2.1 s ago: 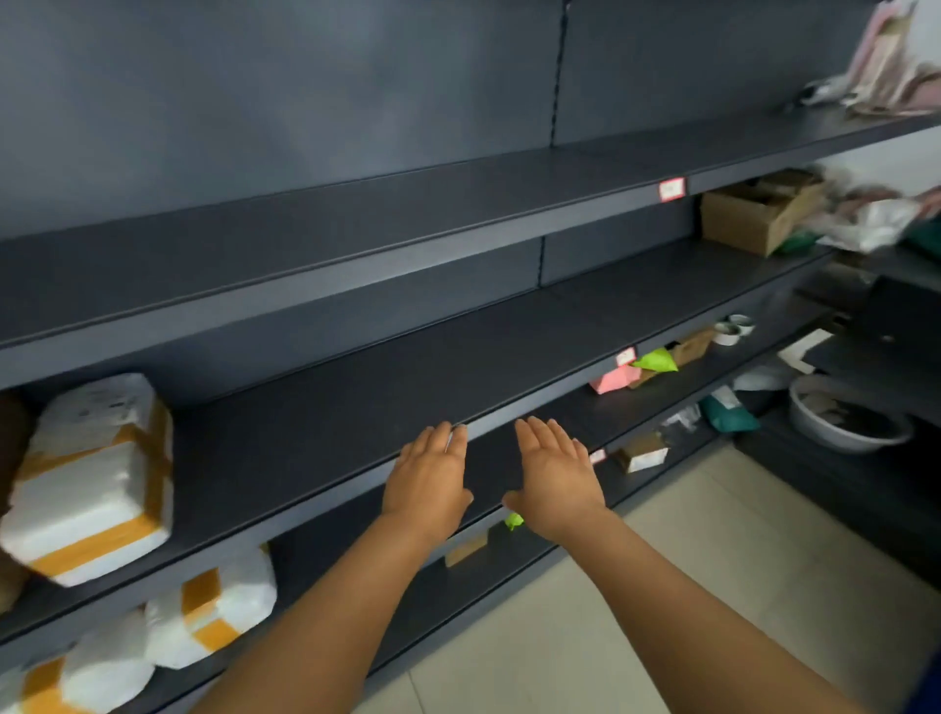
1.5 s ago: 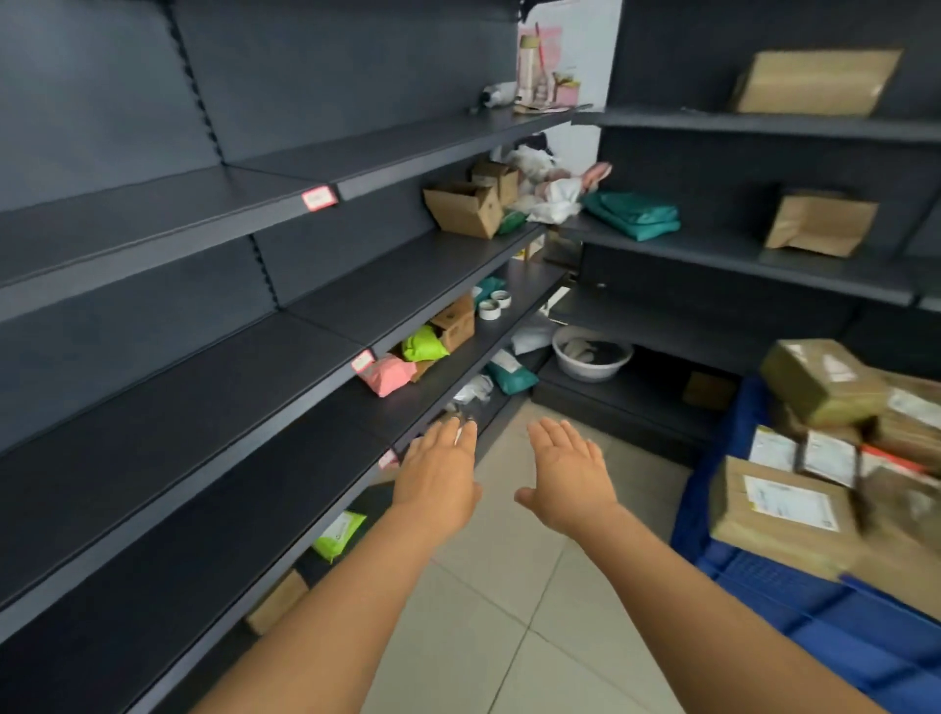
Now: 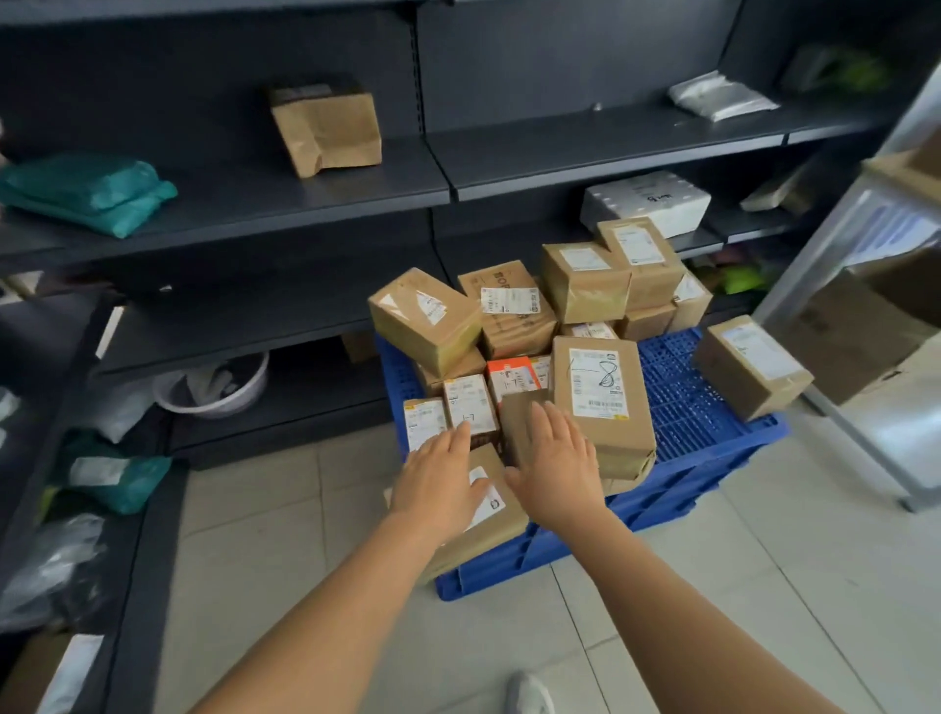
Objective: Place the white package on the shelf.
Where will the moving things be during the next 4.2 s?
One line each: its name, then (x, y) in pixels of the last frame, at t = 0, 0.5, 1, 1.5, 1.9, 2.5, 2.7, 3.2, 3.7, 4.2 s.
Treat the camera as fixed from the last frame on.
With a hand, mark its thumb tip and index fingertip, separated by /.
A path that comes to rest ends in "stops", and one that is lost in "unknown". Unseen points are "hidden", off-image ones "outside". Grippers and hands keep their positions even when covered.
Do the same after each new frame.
cardboard box with large handwritten 8: (603, 400) (598, 390) (569, 395) (655, 384) (733, 364) (710, 394) (697, 400) (694, 397) (697, 381) (727, 349)
narrow cardboard box marked 1-6: (753, 367) (753, 367) (753, 367) (753, 367) (753, 367) (753, 367) (753, 367) (753, 367) (750, 358) (768, 331)
left hand: (492, 468)/(466, 407) (587, 431)/(556, 387) (561, 432)/(528, 394) (646, 415)/(610, 370) (740, 392)/(706, 359) (728, 422)/(704, 402) (715, 430)/(685, 407) (704, 423)/(672, 399) (717, 397)/(690, 388) (753, 366)/(735, 349)
right hand: (505, 458)/(540, 392) (592, 437)/(645, 388) (574, 438)/(623, 393) (663, 426)/(719, 386) (763, 394)/(794, 361) (753, 420)/(756, 392) (742, 428)/(746, 393) (774, 382)/(801, 353) (782, 372)/(776, 367) (807, 349)/(797, 343)

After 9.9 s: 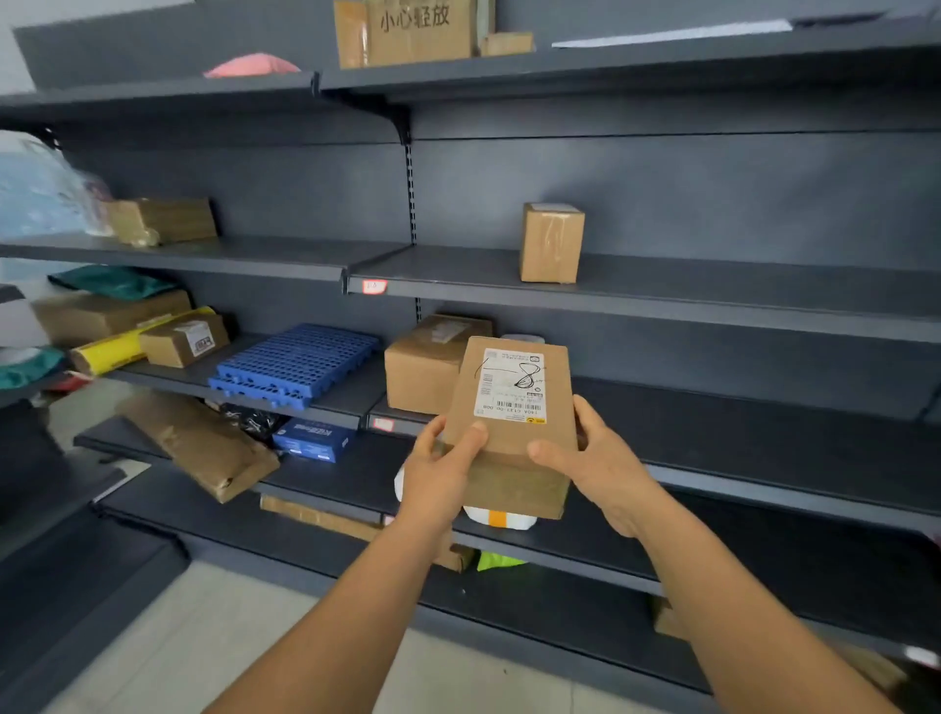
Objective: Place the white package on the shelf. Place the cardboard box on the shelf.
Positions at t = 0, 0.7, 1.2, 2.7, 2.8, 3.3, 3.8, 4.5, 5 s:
cardboard box with large handwritten 8: (512, 420) (600, 583) (592, 532) (573, 501) stops
left hand: (484, 424)/(459, 413) (585, 581)/(563, 569) (581, 541)/(572, 532) (635, 600)/(635, 547) (661, 627)/(664, 567) outside unknown
right hand: (523, 444)/(546, 397) (607, 613)/(628, 570) (603, 555)/(615, 528) (658, 609)/(687, 564) (688, 640)/(726, 591) outside unknown

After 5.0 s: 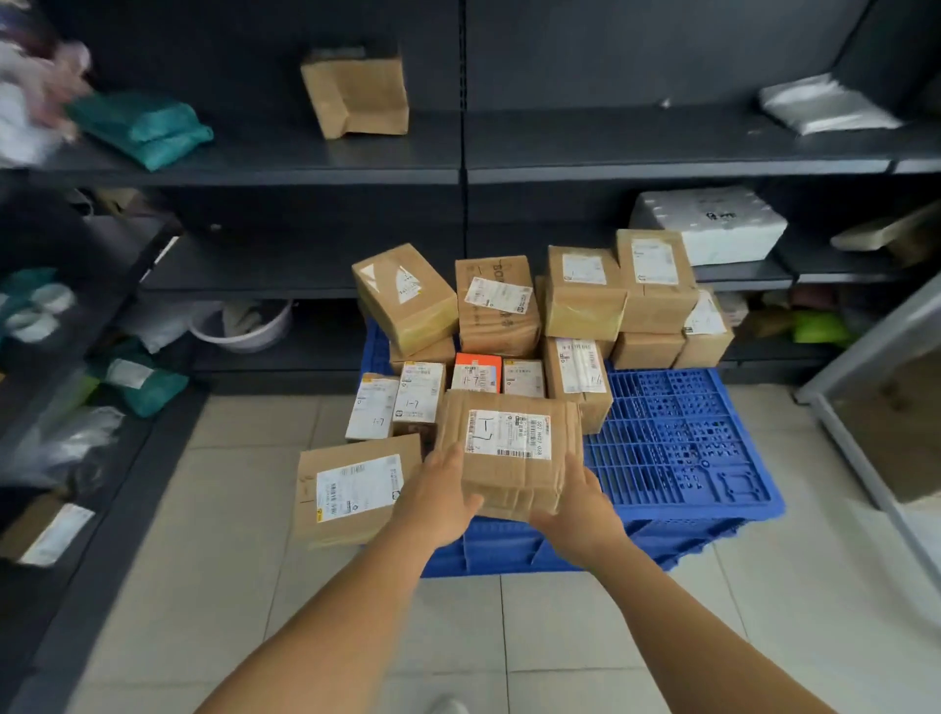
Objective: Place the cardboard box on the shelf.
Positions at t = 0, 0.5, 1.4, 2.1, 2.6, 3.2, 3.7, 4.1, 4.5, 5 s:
large taped cardboard box marked 1-7: (509, 449) (508, 449) (587, 467) (586, 494) (553, 536) hidden hidden hidden hidden hidden
left hand: (481, 495)/(467, 424) (494, 468)/(465, 419) (554, 482)/(540, 430) (533, 529)/(509, 455) (517, 635)/(410, 549) unknown
right hand: (534, 508)/(559, 446) (543, 498)/(566, 471) (586, 501)/(651, 501) (562, 546)/(637, 517) (576, 623)/(650, 519) outside unknown

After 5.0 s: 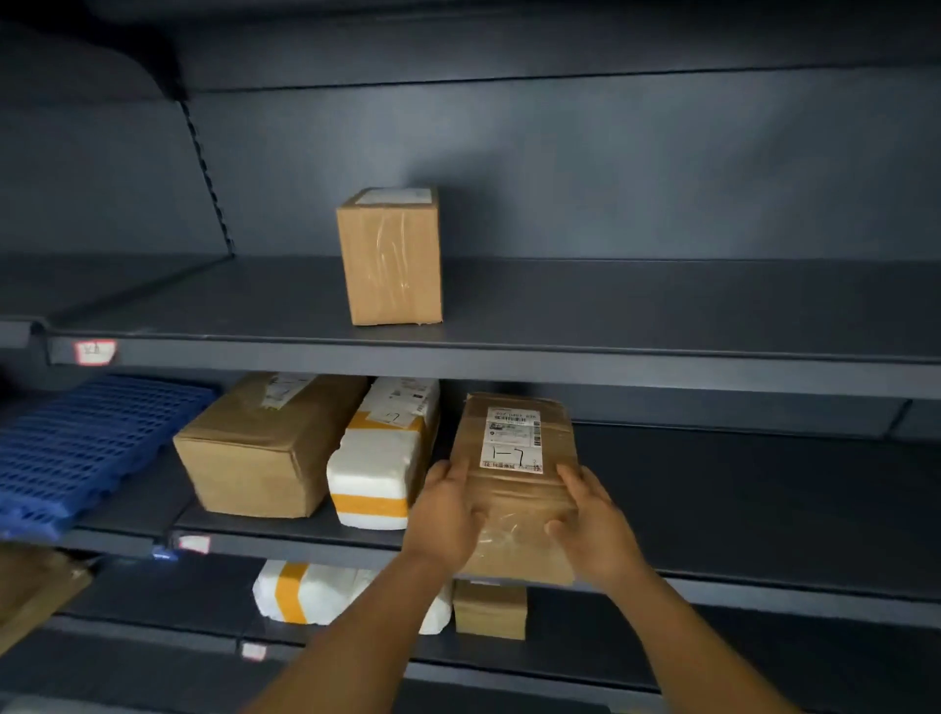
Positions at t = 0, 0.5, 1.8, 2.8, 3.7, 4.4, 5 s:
large taped cardboard box marked 1-7: (515, 483) (510, 456) stops
left hand: (481, 505)/(465, 444) (478, 474)/(466, 416) unknown
right hand: (550, 517)/(559, 457) (538, 489)/(556, 429) unknown

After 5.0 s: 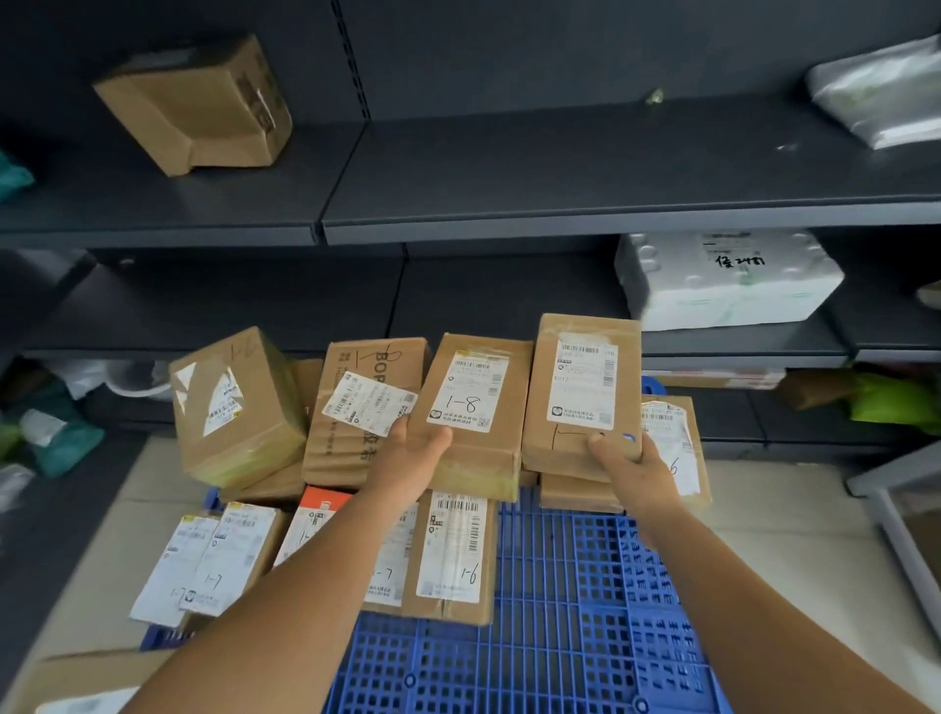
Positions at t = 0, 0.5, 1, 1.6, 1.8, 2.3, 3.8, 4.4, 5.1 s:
yellow-taped cardboard box marked 1-8: (473, 412) (462, 383) (191, 412) hidden hidden hidden hidden outside outside
taller cardboard box marked 1-8 with blue spot: (584, 395) (597, 350) (409, 304) outside hidden hidden outside outside outside
left hand: (454, 422)/(417, 407) (435, 416)/(388, 384) (114, 510)/(67, 464) unknown
right hand: (592, 434)/(614, 424) (616, 405)/(640, 386) (440, 397)/(467, 344) unknown

